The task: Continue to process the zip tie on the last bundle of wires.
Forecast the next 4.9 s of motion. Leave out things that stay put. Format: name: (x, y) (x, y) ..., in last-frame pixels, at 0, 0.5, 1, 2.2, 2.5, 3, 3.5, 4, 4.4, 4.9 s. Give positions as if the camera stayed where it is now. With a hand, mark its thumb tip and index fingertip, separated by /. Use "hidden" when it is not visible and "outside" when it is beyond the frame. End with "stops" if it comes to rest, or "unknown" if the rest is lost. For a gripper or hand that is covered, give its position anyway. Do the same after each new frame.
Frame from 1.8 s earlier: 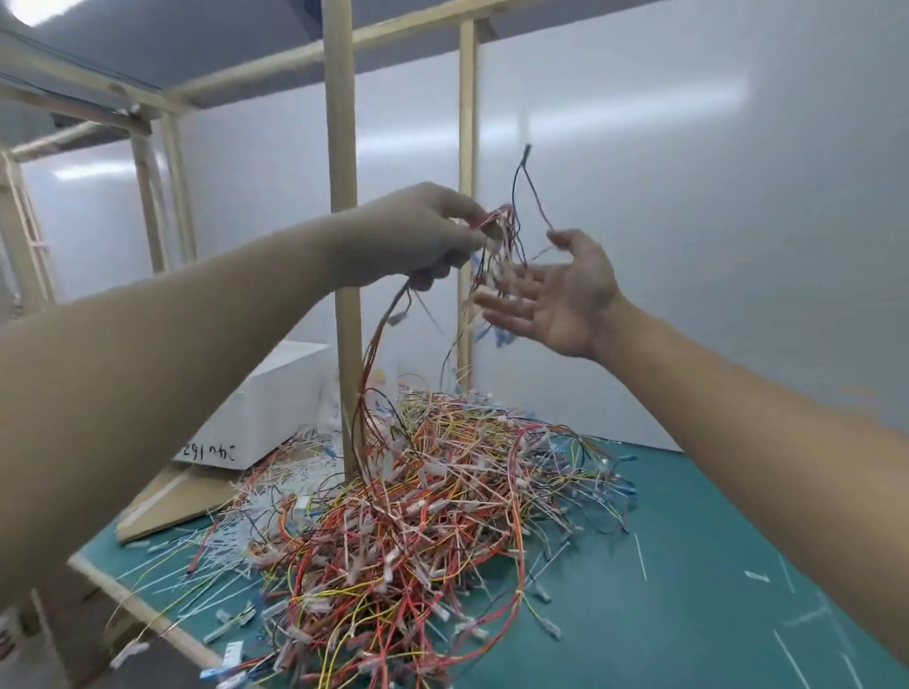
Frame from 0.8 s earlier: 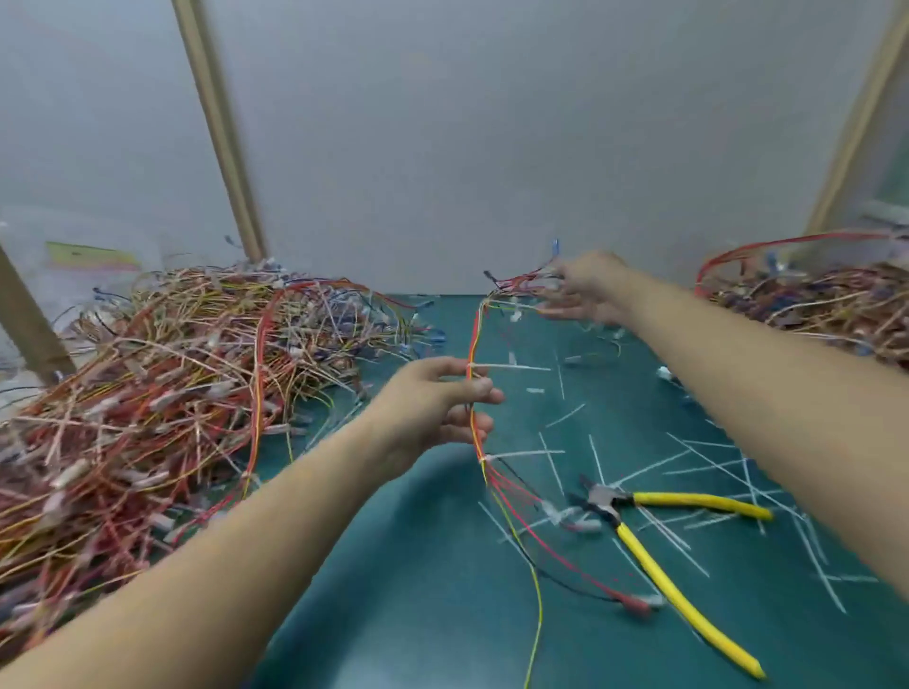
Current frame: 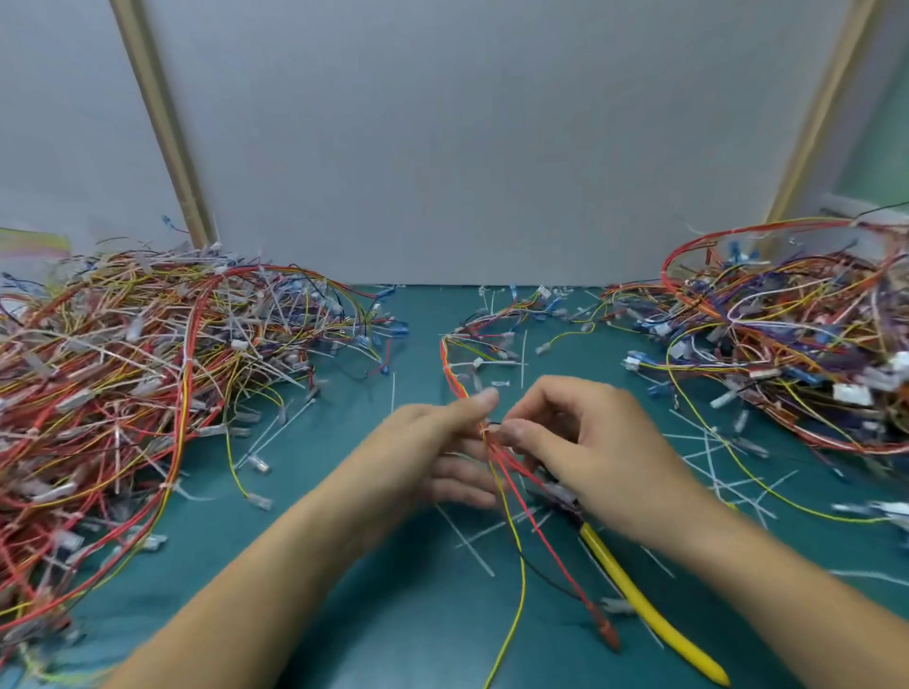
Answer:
multicolored wire bundle with zip ties: (469, 402) (480, 389) (486, 400) (480, 442) (486, 443) (478, 450) (473, 479) (474, 479) (476, 487) (488, 481)
left hand: (513, 398)/(518, 443) (506, 427)/(510, 424) (506, 452)/(486, 462) (496, 439)/(501, 448) (497, 457)/(493, 464) (499, 445)/(489, 453) (496, 432)/(498, 439) (491, 460)/(501, 449) (496, 412)/(501, 441) (506, 443)/(503, 440)
right hand: (502, 425)/(512, 439) (515, 418)/(528, 433) (521, 448)/(541, 468) (506, 444)/(513, 458) (510, 441)/(528, 463) (502, 464)/(521, 480) (505, 437)/(512, 448) (500, 455)/(508, 458) (501, 485)/(509, 492) (505, 449)/(504, 438)

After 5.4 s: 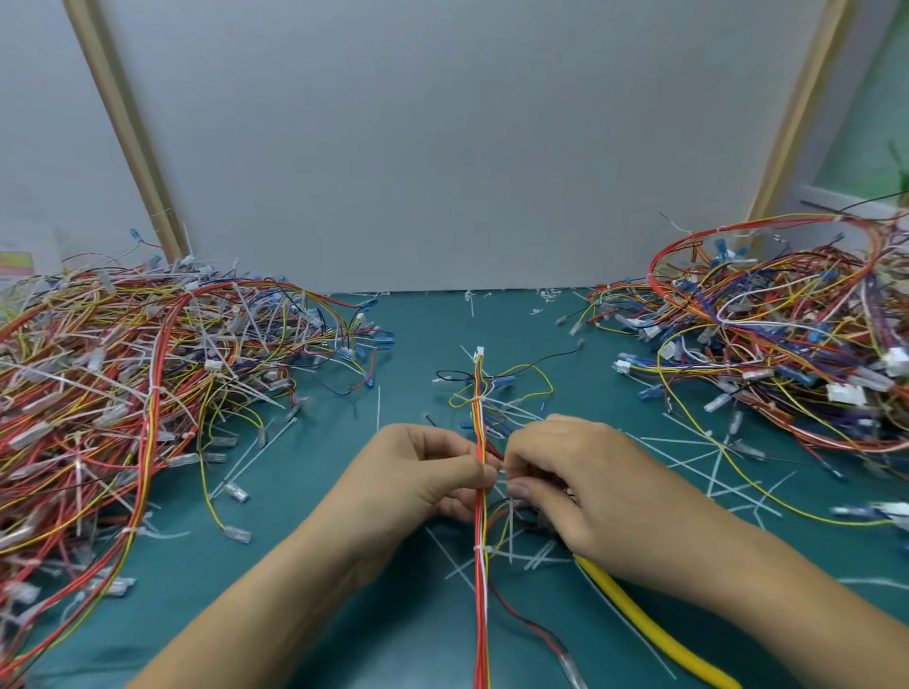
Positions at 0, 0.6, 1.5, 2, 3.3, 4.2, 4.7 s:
multicolored wire bundle with zip ties: (481, 519) (501, 504) (491, 504) (451, 503) (440, 500) (442, 463) (412, 501)
left hand: (494, 484)/(494, 484) (489, 452)/(515, 451) (507, 463)/(466, 432) (480, 421)/(485, 426) (481, 435)/(480, 397) (458, 423)/(479, 391) (394, 393)/(397, 393)
right hand: (506, 487)/(524, 497) (522, 461)/(526, 482) (522, 461)/(537, 484) (500, 454)/(518, 470) (497, 456)/(541, 483) (533, 371)/(528, 338) (486, 363)/(505, 354)

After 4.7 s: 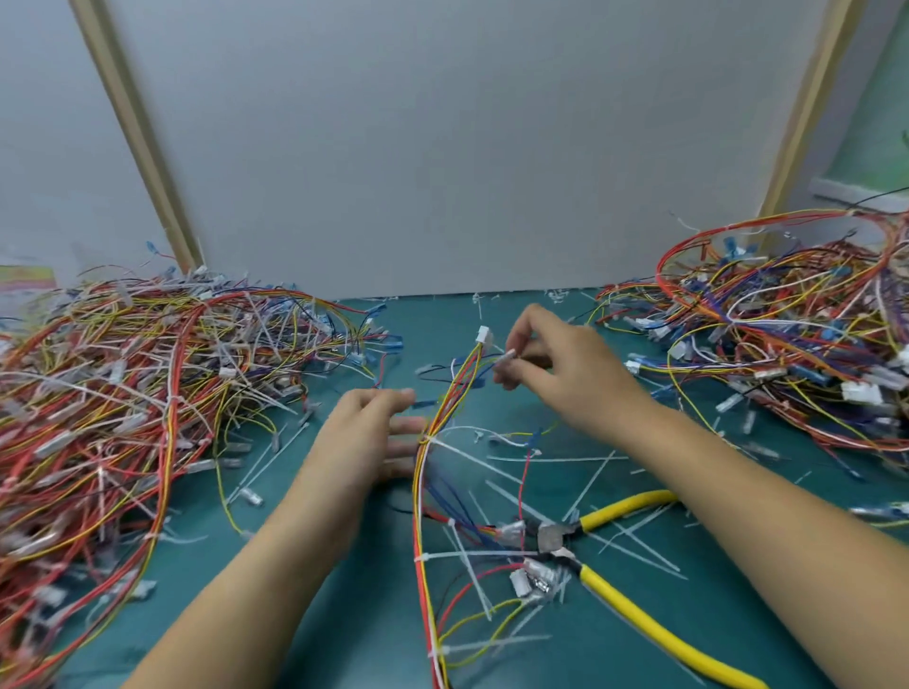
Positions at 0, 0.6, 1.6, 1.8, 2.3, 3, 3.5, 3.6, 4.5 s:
multicolored wire bundle with zip ties: (423, 504) (417, 478) (450, 485) (455, 437) (432, 467) (398, 382) (454, 353) (453, 361) (463, 361)
yellow-handled cutting pliers: (611, 561) (611, 561) (611, 561) (611, 561) (611, 584) (632, 511) (567, 446) (562, 457) (565, 473)
left hand: (404, 397)/(406, 397) (503, 313)/(503, 346) (444, 379)/(468, 401) (427, 289)/(449, 304) (447, 560)/(415, 595) (408, 442)/(428, 387) (468, 400)/(473, 351) (467, 402)/(469, 349) (481, 411)/(482, 350)
right hand: (495, 366)/(513, 357) (513, 352)/(508, 343) (534, 345)/(509, 311) (514, 329)/(516, 342) (516, 505)/(535, 484) (656, 530)/(620, 503) (579, 459)/(555, 475) (579, 463)/(554, 479) (577, 463)/(545, 489)

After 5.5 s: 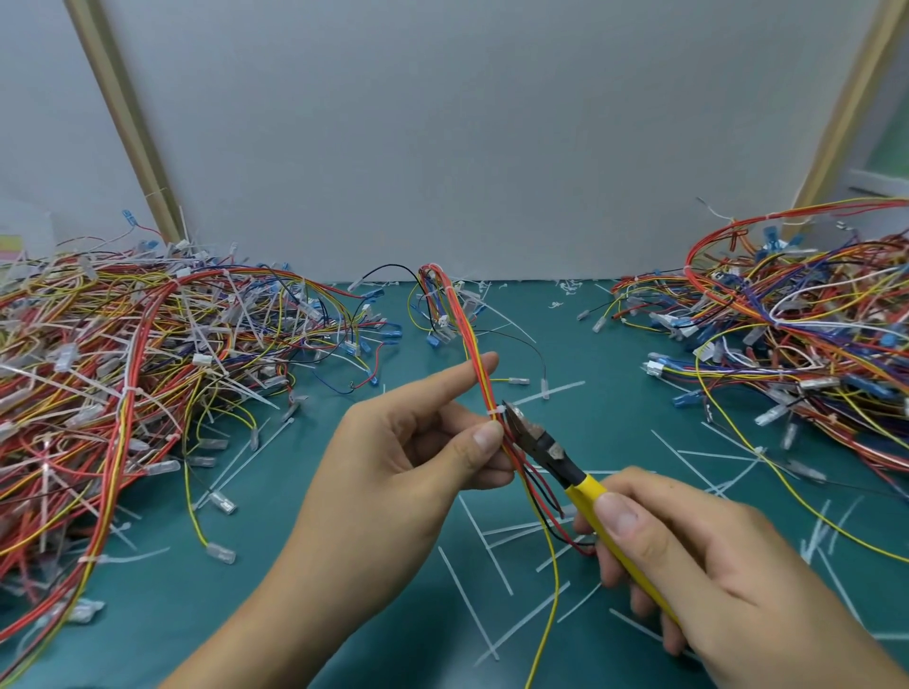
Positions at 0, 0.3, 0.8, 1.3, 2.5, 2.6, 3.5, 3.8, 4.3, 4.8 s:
multicolored wire bundle with zip ties: (477, 364) (478, 363) (403, 385) (439, 394) (507, 408) (507, 408) (543, 417) (607, 430) (536, 469) (496, 434)
yellow-handled cutting pliers: (589, 497) (606, 492) (601, 478) (605, 481) (588, 499) (586, 499) (656, 435) (670, 426) (594, 494) (586, 518)
left hand: (497, 434)/(503, 355) (509, 430)/(508, 369) (414, 381)/(446, 392) (436, 398)/(454, 411) (509, 437)/(516, 441) (510, 439)/(518, 440) (563, 482)/(549, 475) (627, 560)/(616, 580) (548, 479)/(540, 442) (504, 446)/(496, 385)
right hand: (624, 505)/(571, 503) (644, 489)/(580, 518) (622, 499)/(542, 499) (627, 490)/(543, 500) (623, 501)/(529, 531) (619, 506)/(529, 533) (629, 465)/(584, 484) (594, 500)/(594, 456) (550, 567)/(533, 512) (640, 553)/(537, 553)

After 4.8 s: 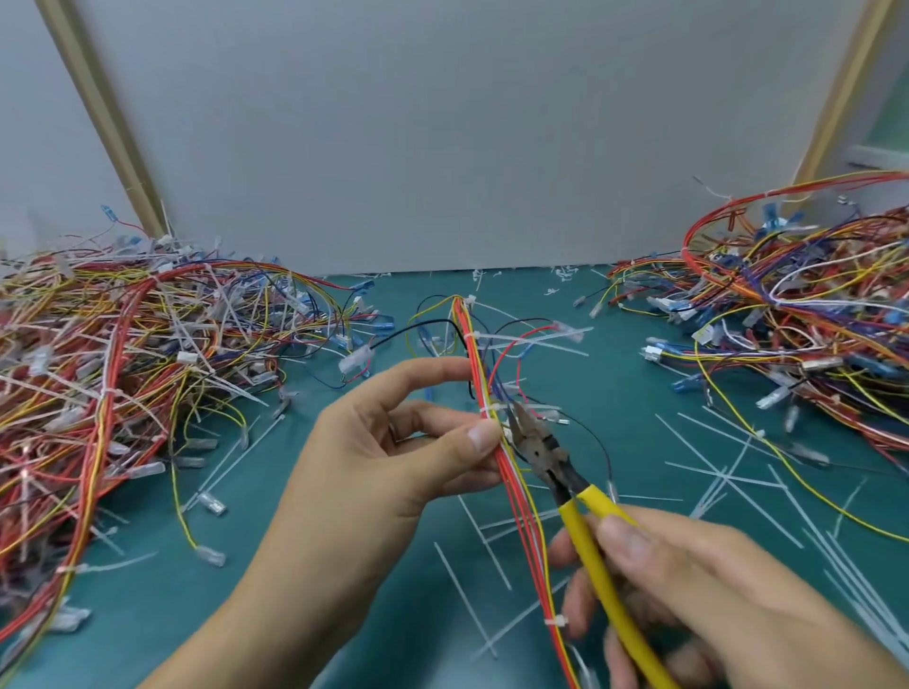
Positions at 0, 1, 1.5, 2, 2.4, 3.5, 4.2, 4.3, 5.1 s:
multicolored wire bundle with zip ties: (491, 426) (495, 429) (500, 436) (504, 443) (490, 457) hidden (520, 478) (520, 478) (488, 479)
yellow-handled cutting pliers: (587, 511) (589, 511) (593, 511) (598, 511) (625, 475) hidden (596, 507) stops

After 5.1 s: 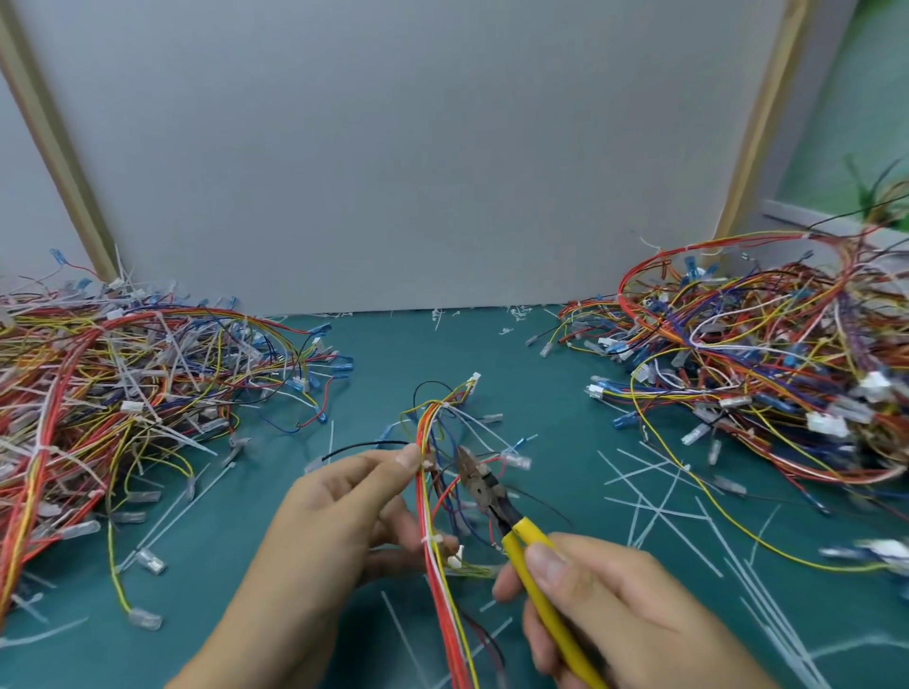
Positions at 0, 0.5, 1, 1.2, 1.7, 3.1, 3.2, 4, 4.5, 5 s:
multicolored wire bundle with zip ties: (429, 526) (404, 537) (408, 546) (405, 558) (402, 542) (404, 559) (403, 550) (422, 482) (437, 479) (438, 481)
yellow-handled cutting pliers: (527, 547) (520, 545) (545, 517) (536, 527) (589, 487) (513, 439) (535, 426) (509, 507) stops
left hand: (424, 460)/(441, 472) (410, 473)/(416, 474) (425, 495)/(430, 476) (442, 503)/(448, 499) (417, 475)/(443, 481) (456, 466)/(423, 442) (449, 458)/(433, 450) (430, 427)/(420, 451) (441, 435)/(436, 456) (445, 438)/(436, 462)
right hand: (528, 546)/(486, 587) (514, 526)/(480, 584) (573, 567)/(491, 586) (571, 580)/(493, 607) (652, 555)/(527, 537) (489, 499)/(476, 478) (505, 486)/(498, 465) (513, 493)/(472, 579) (544, 504)/(468, 565) (529, 485)/(466, 566)

